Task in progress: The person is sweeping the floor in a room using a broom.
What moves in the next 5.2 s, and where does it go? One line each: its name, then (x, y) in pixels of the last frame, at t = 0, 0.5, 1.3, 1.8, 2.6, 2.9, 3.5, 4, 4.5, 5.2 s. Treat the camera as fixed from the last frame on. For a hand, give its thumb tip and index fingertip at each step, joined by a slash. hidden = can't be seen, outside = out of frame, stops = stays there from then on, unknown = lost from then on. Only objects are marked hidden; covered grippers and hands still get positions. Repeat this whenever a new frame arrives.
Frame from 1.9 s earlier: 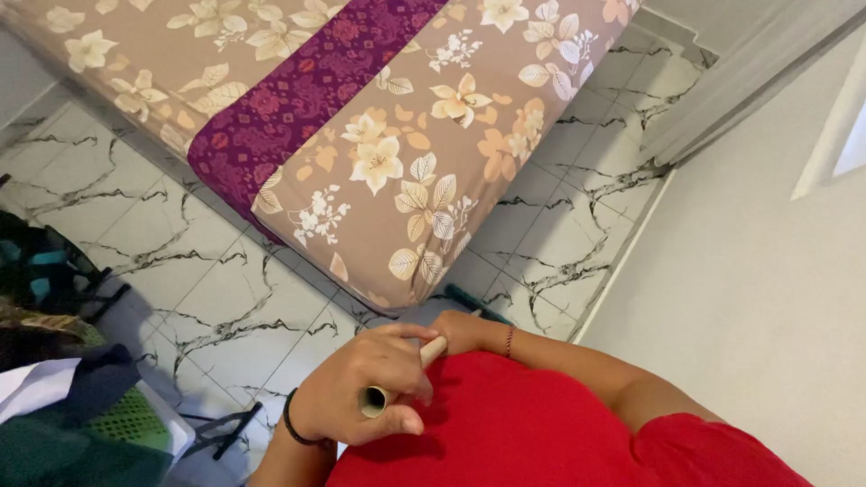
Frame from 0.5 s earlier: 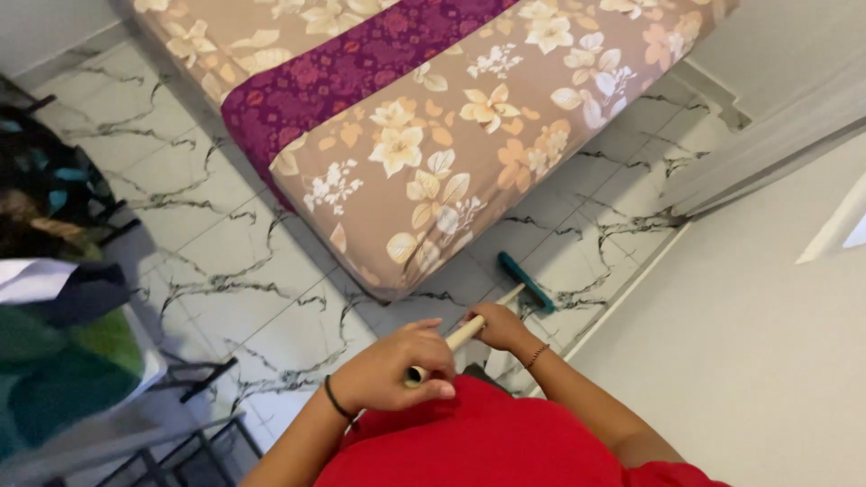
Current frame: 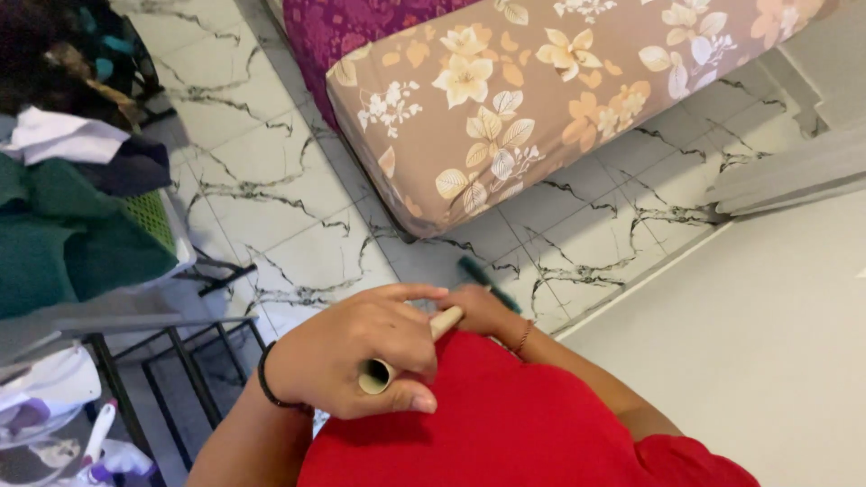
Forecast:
broom with cream handle and teal bristles: (451, 317) (560, 223) (272, 311) (195, 196) (177, 86) (137, 9) outside outside outside outside
left hand: (430, 409)/(412, 385) (553, 257)/(545, 256) (147, 394)/(178, 380) (221, 261)/(212, 265) outside outside outside outside outside outside
right hand: (437, 324)/(441, 317) (545, 234)/(556, 235) (317, 334)/(320, 330) (225, 215)/(225, 202) (240, 146)/(225, 150) (188, 86)/(203, 72) (129, 47)/(142, 37) outside outside outside

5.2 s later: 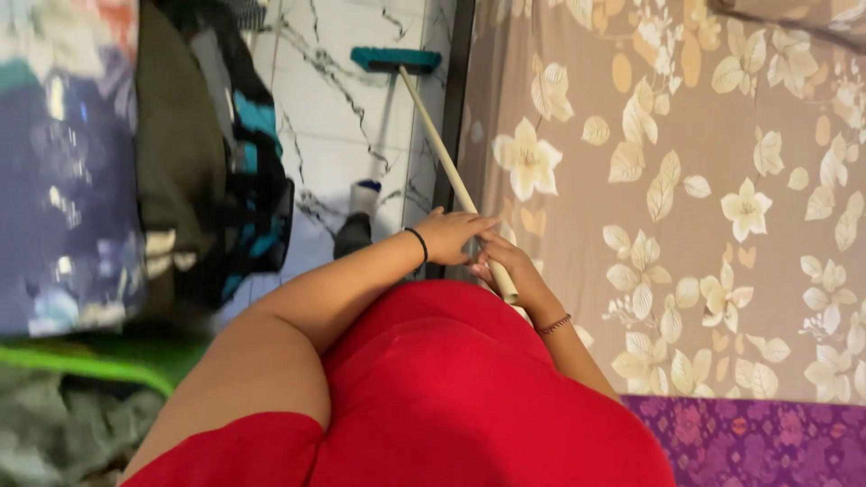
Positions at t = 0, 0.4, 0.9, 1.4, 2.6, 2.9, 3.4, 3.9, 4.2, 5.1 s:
broom with cream handle and teal bristles: (449, 165) (414, 35) (442, 48) (437, 107) (459, 139) (433, 30) (411, 34) (441, 144) (477, 119) (464, 62)
left hand: (467, 264)/(497, 217) (434, 115)/(438, 95) (472, 118)/(472, 112) (481, 183)/(488, 188) (487, 200)/(490, 202) (461, 104)/(468, 109) (431, 114)/(432, 92) (472, 209)/(473, 206) (477, 145)/(481, 145) (492, 135)/(482, 129)
right hand: (472, 268)/(485, 265) (422, 121)/(436, 114) (495, 104)/(507, 114) (579, 265)/(553, 252) (612, 292)/(583, 293) (516, 190)/(510, 195) (445, 125)/(453, 126) (553, 272)/(543, 283) (538, 229)/(534, 231) (484, 122)/(492, 132)

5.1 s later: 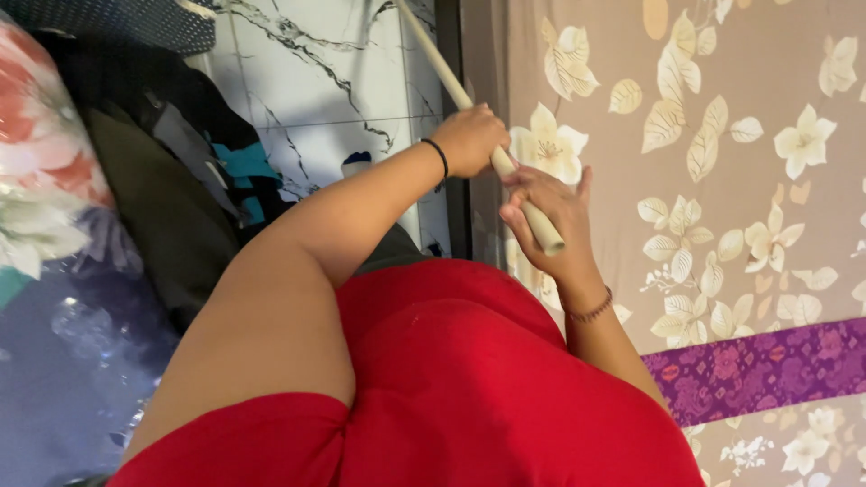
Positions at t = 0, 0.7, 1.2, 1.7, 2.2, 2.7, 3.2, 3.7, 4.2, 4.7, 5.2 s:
broom with cream handle and teal bristles: (463, 101) (500, 228) (411, 49) (464, 188) (428, 194) (262, 150) outside outside outside (291, 63) (343, 344)
left hand: (505, 163)/(493, 155) (544, 283)/(534, 273) (441, 117)/(442, 111) (485, 268)/(555, 197) (501, 324)/(492, 294) (177, 357)/(141, 300) (250, 199)/(198, 182) outside (348, 67)/(366, 66) (376, 150)/(351, 155) outside
right hand: (501, 205)/(512, 210) (634, 452)/(622, 411) (427, 166)/(448, 164) (497, 299)/(522, 292) (396, 189)/(416, 180) (280, 168)/(308, 159) (276, 41)/(305, 27) outside (309, 63)/(332, 41) (302, 94)/(311, 75) (355, 329)/(366, 300)

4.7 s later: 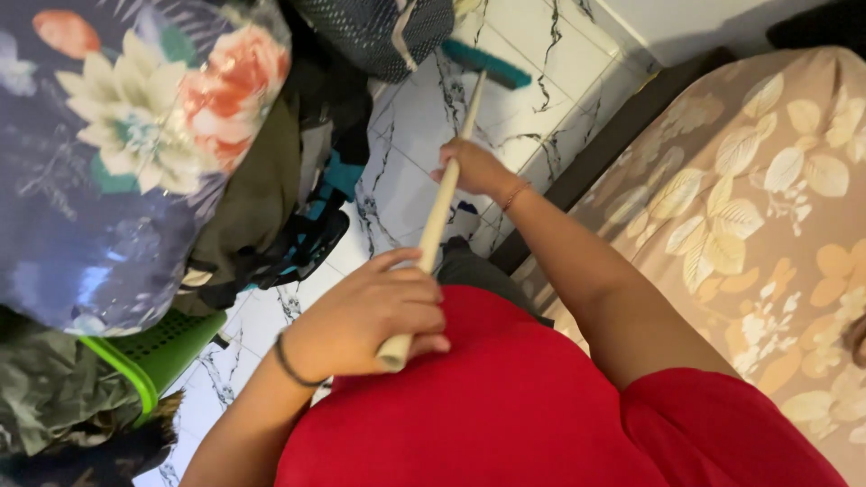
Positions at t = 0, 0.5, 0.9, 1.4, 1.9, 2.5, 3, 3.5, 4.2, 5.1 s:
broom with cream handle and teal bristles: (445, 189) (307, 396) (353, 270) (361, 324) (487, 201) (400, 304) (492, 207) (399, 308) (456, 202) (428, 193)
left hand: (445, 353)/(429, 337) outside (320, 468)/(307, 455) outside (432, 324)/(432, 320) outside (443, 345)/(438, 334) outside (430, 343)/(421, 327) (423, 368)/(408, 355)
right hand: (434, 178)/(451, 171) (319, 365)/(344, 350) (361, 242)/(375, 233) (375, 311)/(383, 301) (483, 185)/(498, 178) (388, 292)/(413, 282) (488, 195)/(498, 179) (403, 292)/(406, 288) (440, 193)/(462, 179) (420, 181)/(437, 165)

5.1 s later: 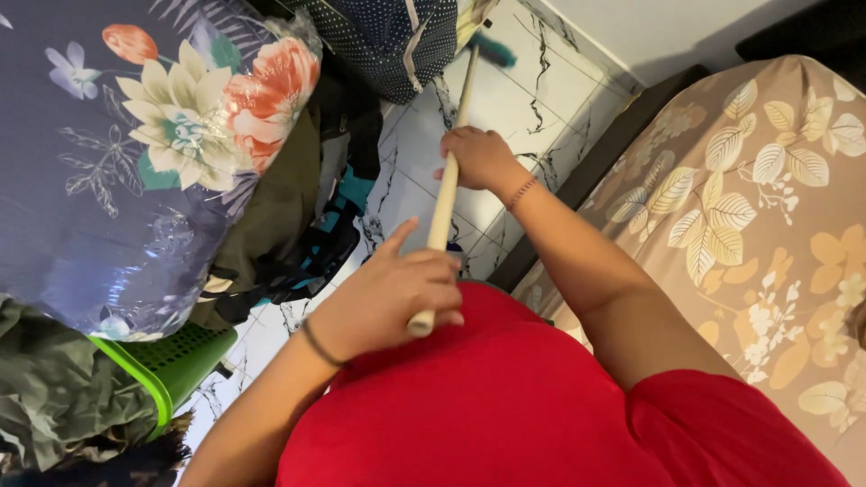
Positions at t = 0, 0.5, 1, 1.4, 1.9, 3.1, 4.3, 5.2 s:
broom with cream handle and teal bristles: (449, 176) (411, 264) (439, 204) (449, 198) (430, 292) (270, 391) (407, 303) (314, 329)
left hand: (460, 323)/(444, 313) (430, 458)/(414, 423) (421, 405)/(443, 395) (457, 318)/(451, 305) (454, 477)/(435, 430) outside (341, 441)/(339, 426) outside
right hand: (435, 177)/(450, 162) (399, 279)/(417, 270) (420, 208)/(446, 195) (438, 203)/(450, 192) (427, 283)/(438, 274) (302, 360)/(312, 348) (412, 275)/(422, 269) (327, 301)/(341, 292)

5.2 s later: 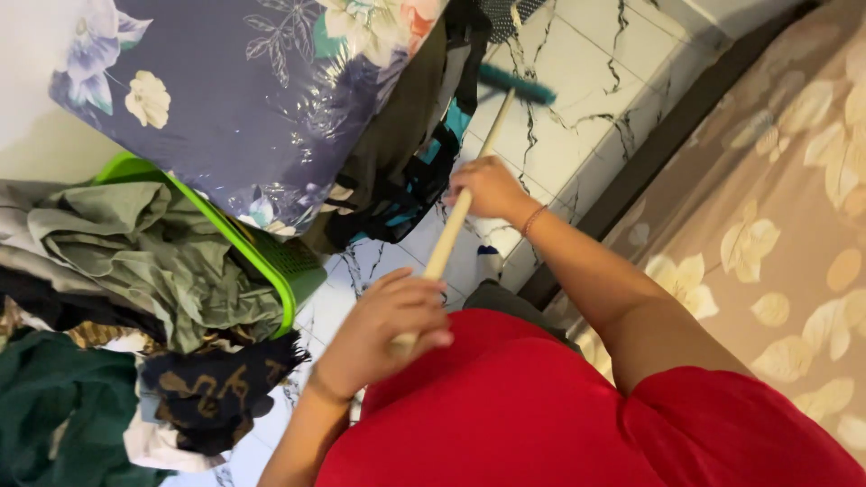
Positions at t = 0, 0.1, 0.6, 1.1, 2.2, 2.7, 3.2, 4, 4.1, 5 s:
broom with cream handle and teal bristles: (461, 206) (478, 182) (444, 252) (343, 478) (512, 236) (409, 334) (318, 422) (459, 291) (429, 314) (320, 425)
left hand: (451, 343)/(440, 329) (484, 305)/(469, 297) (445, 388)/(435, 378) outside (468, 334)/(466, 321) (322, 481)/(322, 459) outside (392, 409)/(390, 395) (347, 435)/(345, 423) outside
right hand: (449, 206)/(462, 198) (466, 187)/(475, 177) (437, 244)/(446, 238) (353, 440)/(362, 428) (492, 227)/(507, 226) (405, 303)/(424, 304) (330, 383)/(356, 378) (456, 270)/(469, 267) (429, 287)/(443, 285) (338, 369)/(365, 364)

